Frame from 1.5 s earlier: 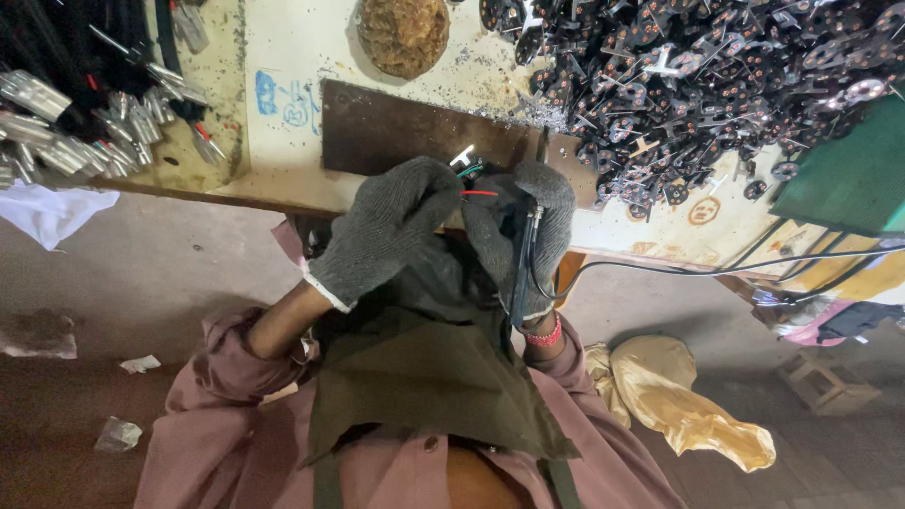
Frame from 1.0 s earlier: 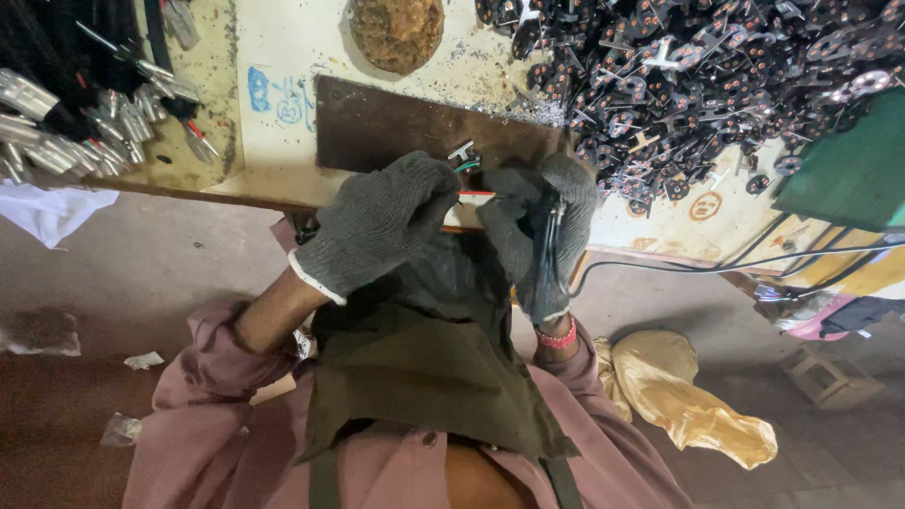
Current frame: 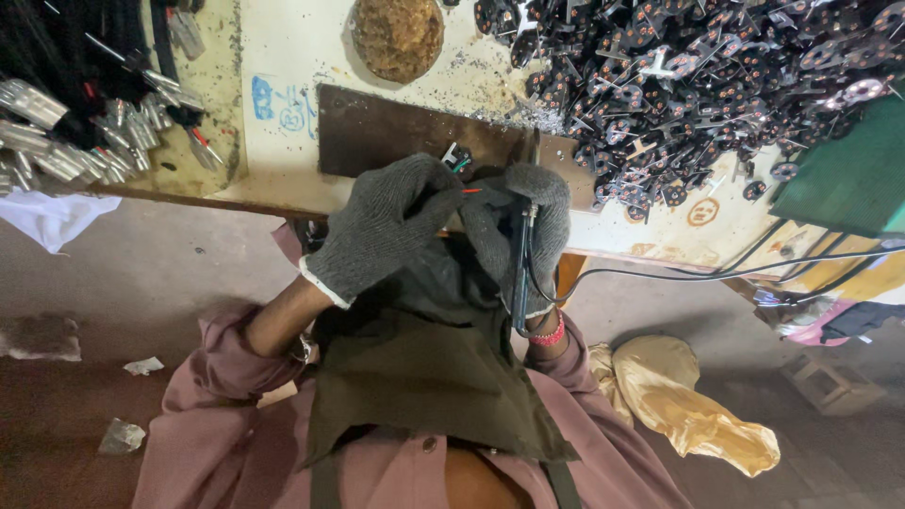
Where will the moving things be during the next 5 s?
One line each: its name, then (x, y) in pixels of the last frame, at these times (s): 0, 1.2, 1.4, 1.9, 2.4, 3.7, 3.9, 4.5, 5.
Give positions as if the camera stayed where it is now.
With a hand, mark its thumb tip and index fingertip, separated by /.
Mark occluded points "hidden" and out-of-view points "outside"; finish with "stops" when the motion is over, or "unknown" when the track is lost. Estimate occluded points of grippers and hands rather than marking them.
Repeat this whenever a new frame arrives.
blue-handled soldering iron: (527, 233) (555, 266) (569, 248) (545, 240) (509, 230) (553, 249) (509, 229) (523, 265) (510, 263)
black cable with coloured wires and connector: (455, 173) (439, 161) (351, 15) (334, 28) (460, 203) (465, 170) stops
left hand: (452, 199)/(445, 189) (430, 184)/(429, 174) (319, 32)/(322, 32) (331, 32)/(329, 38) (452, 216)/(445, 198) (462, 175)/(452, 156) (458, 177)/(451, 157) (465, 177)/(454, 160) (459, 201)/(456, 177)
right hand: (473, 199)/(514, 177) (505, 220)/(531, 213) (526, 209)/(580, 206) (499, 198)/(532, 195) (460, 223)/(490, 187) (538, 226)/(563, 185) (464, 202)/(494, 183) (499, 243)/(507, 226) (477, 250)/(496, 232)

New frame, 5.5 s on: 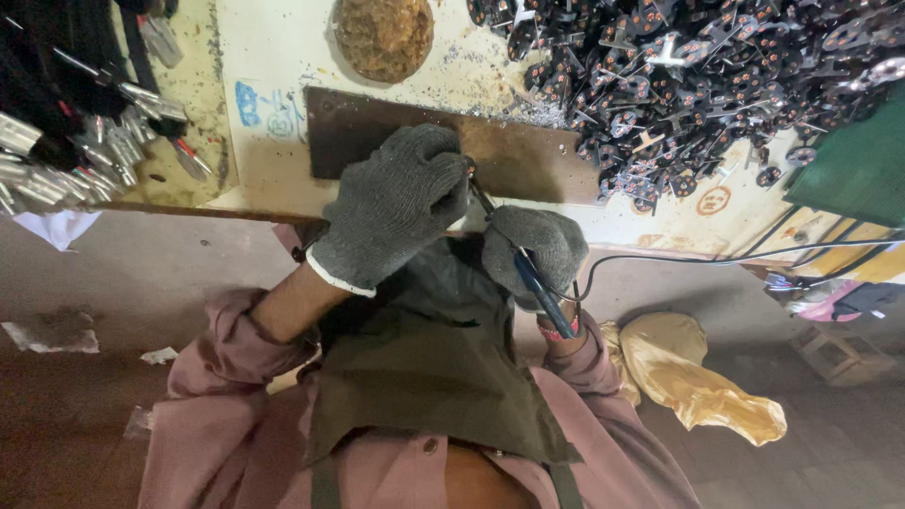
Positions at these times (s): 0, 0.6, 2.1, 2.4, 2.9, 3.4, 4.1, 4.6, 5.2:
blue-handled soldering iron: (519, 257) (504, 261) (545, 164) (509, 230) (551, 224) (552, 205) (507, 217) (547, 223) (599, 231)
black cable with coloured wires and connector: (467, 171) (466, 179) (398, 150) (401, 150) (402, 149) (416, 155) (463, 180) hidden hidden
left hand: (460, 187)/(460, 171) (462, 197)/(454, 181) (397, 152)/(389, 156) (397, 146)/(386, 151) (401, 147)/(395, 147) (410, 159)/(403, 160) (452, 199)/(450, 174) (655, 119)/(763, 0) (410, 246)/(440, 192)
right hand: (478, 243)/(500, 225) (477, 247)/(486, 227) (521, 113)/(536, 92) (495, 197)/(507, 168) (499, 191)/(532, 184) (493, 186)/(541, 167) (484, 181)/(504, 159) (543, 174)/(574, 155) (566, 185)/(566, 172)

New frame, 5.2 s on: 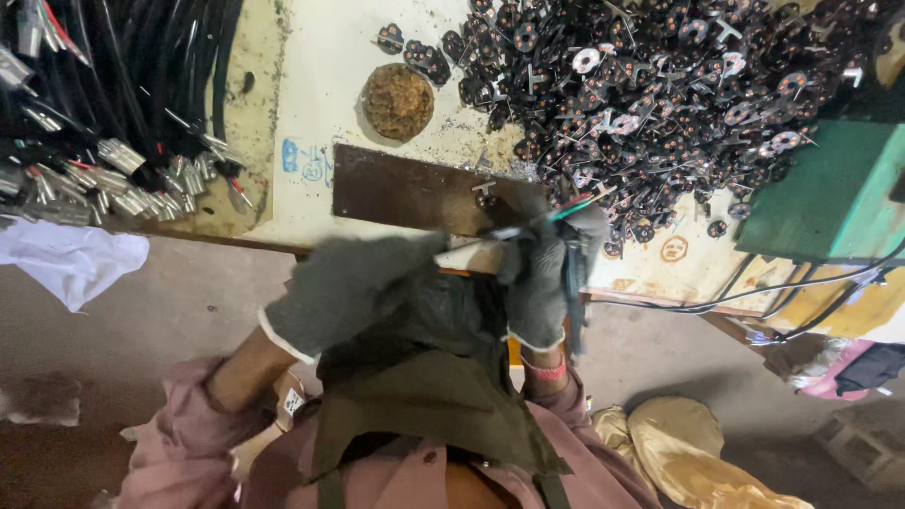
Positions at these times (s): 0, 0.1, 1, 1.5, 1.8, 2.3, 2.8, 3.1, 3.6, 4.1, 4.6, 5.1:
blue-handled soldering iron: (574, 269) (579, 284) (523, 275) (509, 280) (535, 272) (537, 261) (489, 253) (512, 295) (495, 291) (503, 288) stops
black cable with red and green wires: (495, 236) (477, 264) (437, 230) (446, 247) (457, 256) (370, 164) (425, 213) (435, 214) (437, 216) (444, 216) stops
black connector disc with metal T-tab: (485, 195) (485, 195) (485, 195) (485, 195) (485, 195) (485, 195) (445, 202) stops
left hand: (410, 280)/(437, 233) (436, 296)/(452, 264) (429, 243)/(428, 225) (431, 261)/(435, 247) (446, 267)/(452, 254) (372, 161)/(356, 173) (426, 219)/(420, 205) (432, 224)/(428, 218) (444, 221)/(435, 216) (442, 222)/(439, 210) (439, 221)/(433, 221) (442, 220)/(438, 219)
right hand: (543, 230)/(544, 220) (530, 237)/(523, 232) (464, 252)/(505, 234) (462, 270)/(493, 235) (471, 259)/(518, 224) (488, 226)/(530, 215) (443, 239)/(481, 212) (489, 269)/(495, 249) (470, 274)/(479, 249) (472, 277)/(483, 251) (476, 270)/(486, 254) (476, 269)/(485, 251)

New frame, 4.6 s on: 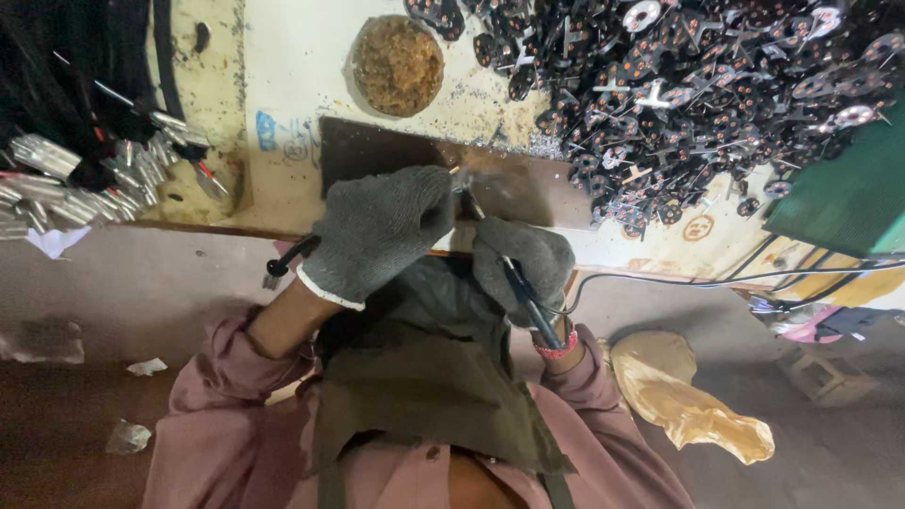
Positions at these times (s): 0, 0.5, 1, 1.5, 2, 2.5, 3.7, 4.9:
blue-handled soldering iron: (511, 269) (509, 268) (586, 256) (552, 283) (501, 274) (534, 250) (539, 247) (553, 239)
black cable with red and green wires: (452, 191) (451, 192) (451, 188) (445, 196) (440, 185) (445, 206) (464, 218) (371, 56)
left hand: (444, 199)/(438, 198) (447, 196)/(443, 196) (445, 199)/(439, 202) (446, 200)/(436, 200) (447, 191)/(425, 189) (449, 220)/(439, 192) (462, 231)/(458, 224) (357, 49)/(351, 64)
right hand: (483, 249)/(495, 233) (484, 250)/(494, 231) (585, 244)/(567, 224) (533, 251)/(531, 233) (455, 235)/(477, 221) (470, 225)/(524, 200) (481, 235)/(544, 186) (513, 211)/(555, 206)

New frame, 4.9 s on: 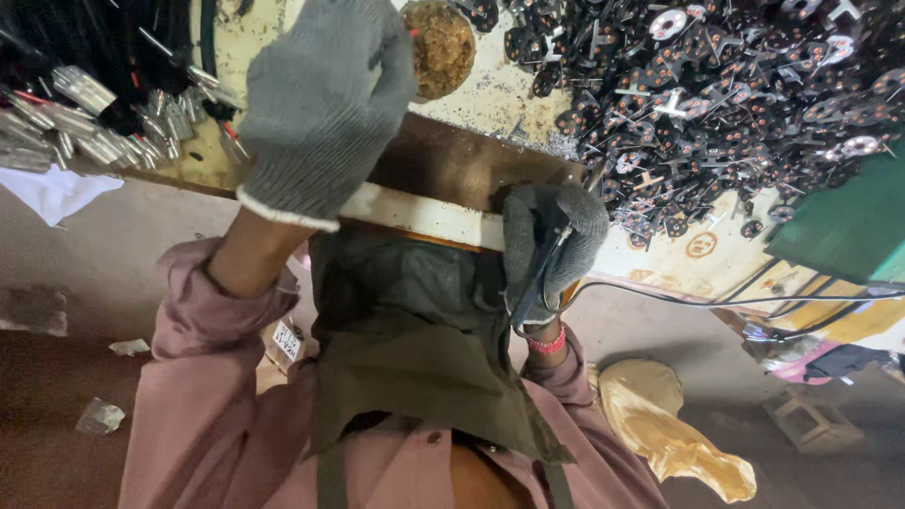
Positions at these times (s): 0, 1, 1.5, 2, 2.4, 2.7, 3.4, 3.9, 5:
blue-handled soldering iron: (560, 240) (511, 243) (497, 242) (515, 237) (516, 227) (517, 227) (509, 269) (519, 265) (527, 268)
black cable with red and green wires: (406, 35) (463, 207) (470, 206) (470, 184) stops
left hand: (393, 27)/(387, 40) (446, 211)/(454, 195) (458, 214)/(453, 194) (465, 193)/(453, 184) (465, 187)/(463, 167) (465, 185)/(460, 166) (468, 186)/(459, 179) (467, 185)/(465, 172) (469, 187)/(462, 178)
right hand: (522, 211)/(566, 207) (471, 215)/(494, 194) (460, 220)/(486, 189) (492, 205)/(502, 179) (472, 197)/(508, 173) (471, 200)/(508, 176) (491, 248)/(503, 229) (490, 241)/(504, 225) (496, 246)/(509, 227)

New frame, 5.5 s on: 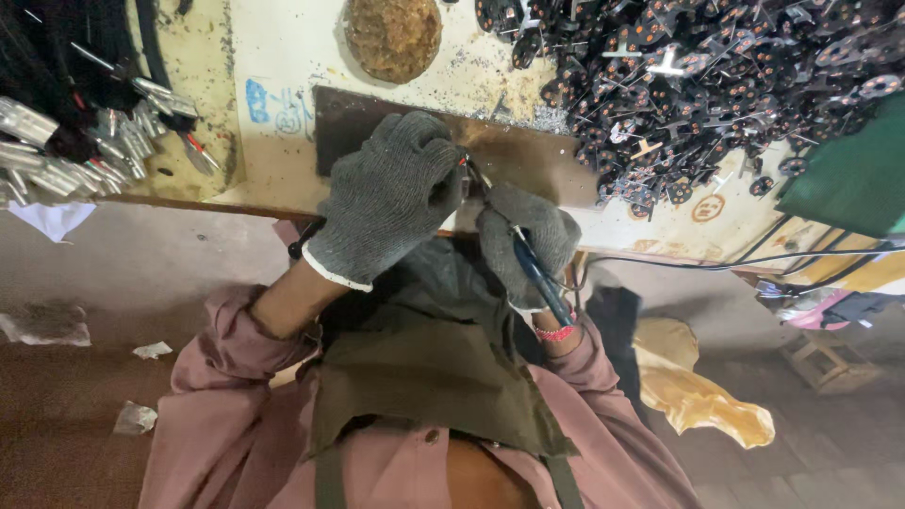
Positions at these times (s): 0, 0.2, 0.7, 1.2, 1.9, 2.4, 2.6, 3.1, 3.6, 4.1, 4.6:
blue-handled soldering iron: (519, 240) (522, 241) (564, 233) (580, 167) (575, 191) (493, 177) (553, 214) (539, 228) (522, 231) (550, 258) (553, 230)
black cable with red and green wires: (460, 163) (460, 165) (458, 165) (416, 154) (420, 155) (418, 155) (418, 156) (427, 173) (438, 151) (446, 148) (457, 156)
black connector disc with metal T-tab: (464, 157) (464, 159) (464, 160) (424, 150) (425, 151) (425, 151) (426, 150) (432, 112) (440, 126) (448, 134) (467, 153)
black connector disc with metal T-tab: hidden hidden hidden hidden (541, 125) (516, 143) (506, 150) (460, 198) (461, 193) (491, 171) (523, 149)
left hand: (457, 169)/(445, 162) (455, 172)/(446, 162) (460, 170)/(450, 160) (409, 158)/(398, 165) (413, 156)/(396, 166) (414, 158)/(399, 158) (412, 152)/(397, 154) (453, 228)/(438, 139) (472, 235)/(462, 172) (465, 230)/(452, 162) (434, 193)/(450, 153)
right hand: (489, 219)/(502, 203) (489, 219)/(502, 198) (535, 216)/(545, 192) (547, 109)/(577, 95) (533, 144)/(564, 130) (495, 192)/(482, 163) (522, 175)/(527, 157) (481, 202)/(517, 177) (487, 215)/(516, 180) (506, 226)/(549, 219) (523, 215)/(540, 194)

